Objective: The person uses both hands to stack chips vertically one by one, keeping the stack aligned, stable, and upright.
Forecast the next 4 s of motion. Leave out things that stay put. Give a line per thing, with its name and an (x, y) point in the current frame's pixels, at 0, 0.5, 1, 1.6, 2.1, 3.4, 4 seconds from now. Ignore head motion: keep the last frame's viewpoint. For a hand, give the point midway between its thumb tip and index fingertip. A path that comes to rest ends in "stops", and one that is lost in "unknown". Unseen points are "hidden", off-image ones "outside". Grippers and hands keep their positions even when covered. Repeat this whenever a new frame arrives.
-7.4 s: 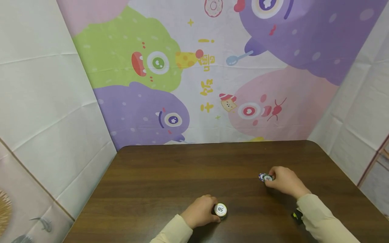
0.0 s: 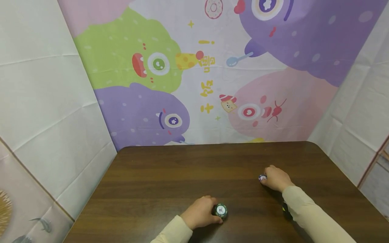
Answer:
purple poker chip: (263, 178) (261, 177) (252, 175) (238, 182) (226, 195) (220, 209) hidden
right hand: (259, 178) (258, 178) (248, 174) (234, 180) (223, 191) (217, 206) unknown

